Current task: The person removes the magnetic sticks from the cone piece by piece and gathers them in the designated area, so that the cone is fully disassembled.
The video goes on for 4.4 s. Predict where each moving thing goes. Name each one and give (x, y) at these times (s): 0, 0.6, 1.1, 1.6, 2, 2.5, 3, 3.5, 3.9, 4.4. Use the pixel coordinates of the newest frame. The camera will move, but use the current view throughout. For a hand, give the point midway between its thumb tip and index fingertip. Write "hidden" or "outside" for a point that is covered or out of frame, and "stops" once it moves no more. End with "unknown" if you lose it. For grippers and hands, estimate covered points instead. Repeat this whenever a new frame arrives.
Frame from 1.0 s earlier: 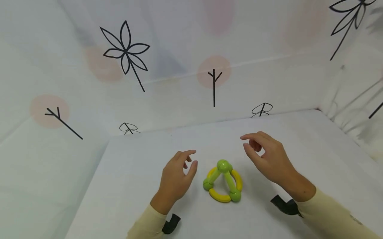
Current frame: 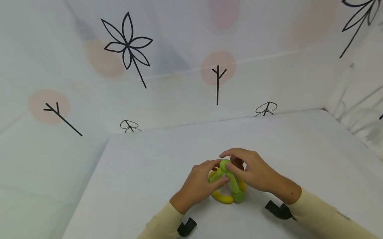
green magnetic ball: (226, 165) (224, 164) (223, 164) (224, 164) (225, 164) (217, 165) (216, 166) (215, 165) (215, 165) (218, 161)
light green magnetic stick: (233, 183) (233, 183) (233, 183) (233, 183) (232, 182) (225, 181) stops
light green magnetic stick: (217, 175) (216, 173) (216, 171) (217, 172) (217, 171) (210, 173) stops
yellow magnetic ring with three green balls: (227, 185) (227, 185) (227, 185) (227, 185) (226, 183) (219, 184) (217, 185) stops
left hand: (233, 169) (231, 168) (230, 169) (231, 170) (231, 169) (224, 170) stops
right hand: (229, 162) (226, 166) (226, 165) (227, 168) (228, 166) (220, 167) (218, 167) (218, 167) (218, 167) (221, 163)

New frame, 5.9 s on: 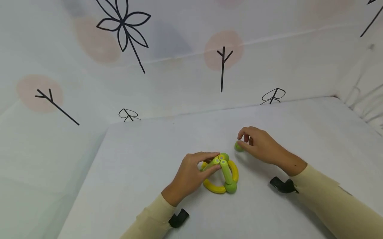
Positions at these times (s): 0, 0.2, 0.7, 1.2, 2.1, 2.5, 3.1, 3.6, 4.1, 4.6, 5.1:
straight yellow magnetic stick: (220, 158) (220, 158) (220, 158) (220, 158) (220, 158) (220, 158) (220, 158) (220, 158) (218, 153) (221, 147) (219, 149)
light green magnetic stick: (227, 173) (227, 173) (229, 165) (243, 162) (248, 172) (248, 172) (248, 172) (252, 173) stops
light green magnetic stick: (211, 165) (210, 162) (201, 160) (190, 166) (192, 171) (192, 171) (193, 174) (193, 176) (193, 176) (193, 176) (191, 186)
yellow magnetic ring with three green balls: (219, 175) (219, 175) (217, 169) (218, 166) (218, 165) (218, 165) (218, 165) (218, 165) (218, 165) (219, 167) (218, 171)
left hand: (226, 162) (223, 161) (209, 155) (203, 166) (205, 174) (206, 174) (206, 174) (209, 158) (220, 152) (222, 154) (222, 155)
right hand: (242, 145) (237, 167) (235, 173) (245, 168) (248, 175) (247, 177) (247, 176) (235, 159) (220, 157) stops

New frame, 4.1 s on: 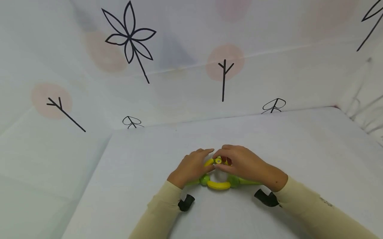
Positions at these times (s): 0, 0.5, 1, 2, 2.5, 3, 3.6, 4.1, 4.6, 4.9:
straight yellow magnetic stick: (218, 161) (221, 155) (220, 156) (231, 141) (255, 137) (261, 135) (263, 146) stops
light green magnetic stick: (194, 183) (194, 183) (192, 193) (192, 191) (192, 191) (192, 191) (192, 191) (192, 191) hidden hidden
left hand: (221, 159) (222, 162) (223, 163) (223, 163) (223, 163) (223, 163) (223, 163) (223, 161) (233, 185) (233, 196)
right hand: (220, 165) (222, 160) (221, 163) (232, 146) (255, 138) (265, 137) (266, 144) (259, 143) (248, 184) (247, 192)

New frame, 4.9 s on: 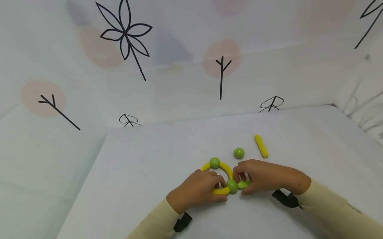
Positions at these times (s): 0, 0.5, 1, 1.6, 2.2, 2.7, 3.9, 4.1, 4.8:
light green magnetic stick: (247, 185) (245, 184) (245, 183) (250, 167) (263, 141) (267, 143) stops
left hand: (231, 195) (230, 197) (230, 198) (230, 199) (230, 198) (229, 199) (228, 198) (225, 197) (227, 176)
right hand: (244, 191) (245, 190) (245, 189) (245, 162) (266, 135) (270, 139) (268, 133) (262, 134) (241, 170)

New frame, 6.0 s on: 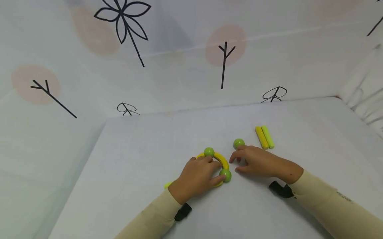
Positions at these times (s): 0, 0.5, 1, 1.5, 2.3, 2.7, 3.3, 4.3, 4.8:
light green magnetic stick: (169, 185) (169, 185) (169, 185) hidden hidden (186, 151) (202, 146) (207, 151) (208, 150)
yellow magnetic ring with three green balls: (211, 169) (211, 169) (211, 169) (210, 169) (211, 169) (211, 176) (210, 179) stops
left hand: (228, 174) (229, 174) (229, 176) (221, 169) (200, 171) (205, 164) (209, 163) (211, 166) (211, 166)
right hand: (239, 169) (238, 172) (237, 177) (234, 177) (230, 183) (222, 191) (227, 177) (213, 151) (214, 150)

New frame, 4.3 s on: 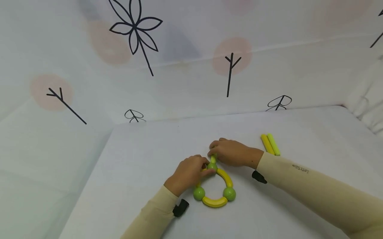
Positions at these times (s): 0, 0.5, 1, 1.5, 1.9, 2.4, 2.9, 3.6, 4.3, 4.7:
light green magnetic stick: (213, 157) (214, 156) (220, 142) (256, 134) (275, 136) (284, 130) (285, 139) (282, 144) (280, 146) (280, 147)
right hand: (219, 157) (220, 156) (225, 145) (254, 136) (273, 139) (286, 131) (292, 139) (289, 144) (286, 141) (280, 141)

